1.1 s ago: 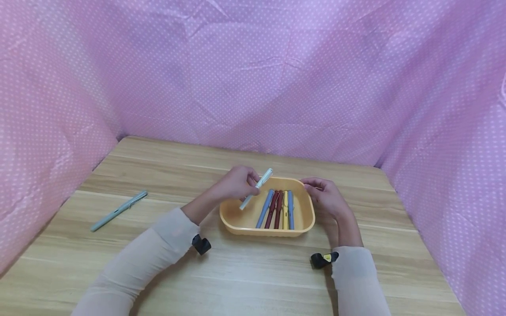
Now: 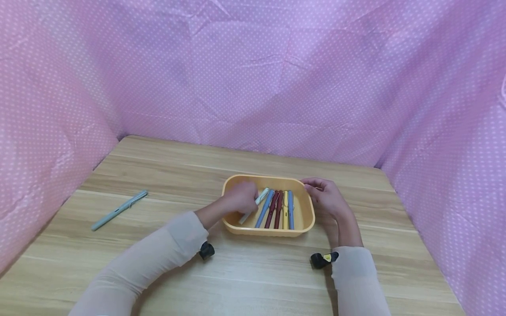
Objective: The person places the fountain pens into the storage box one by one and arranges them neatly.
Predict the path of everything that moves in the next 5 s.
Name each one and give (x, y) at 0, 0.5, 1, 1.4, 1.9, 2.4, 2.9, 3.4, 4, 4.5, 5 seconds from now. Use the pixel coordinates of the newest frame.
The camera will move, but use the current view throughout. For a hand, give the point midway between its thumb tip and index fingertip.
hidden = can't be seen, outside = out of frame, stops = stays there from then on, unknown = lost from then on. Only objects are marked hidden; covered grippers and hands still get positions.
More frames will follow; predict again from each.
light teal fountain pen: (120, 210) (120, 210) (120, 210) (120, 210) (120, 210) (120, 210) (120, 210) (120, 210) (118, 200) (121, 198) (133, 181)
left hand: (248, 209) (252, 211) (253, 209) (251, 188) (219, 155) (216, 161) (178, 163) (135, 183) (124, 197) (125, 196) (137, 178)
right hand: (303, 185) (302, 185) (301, 184) (300, 183) (307, 171) (299, 170) (299, 175) (298, 182) stops

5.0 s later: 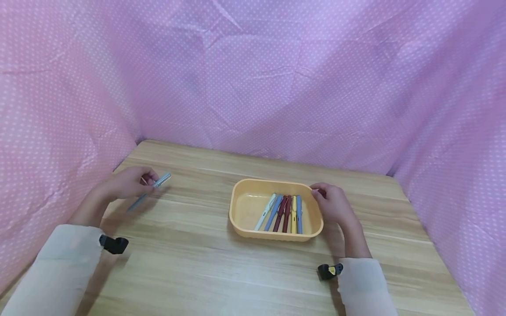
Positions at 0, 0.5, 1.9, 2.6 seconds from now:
light teal fountain pen: (149, 191) (167, 171) (247, 186) (258, 206)
left hand: (152, 188) (170, 166) (249, 182) (258, 206)

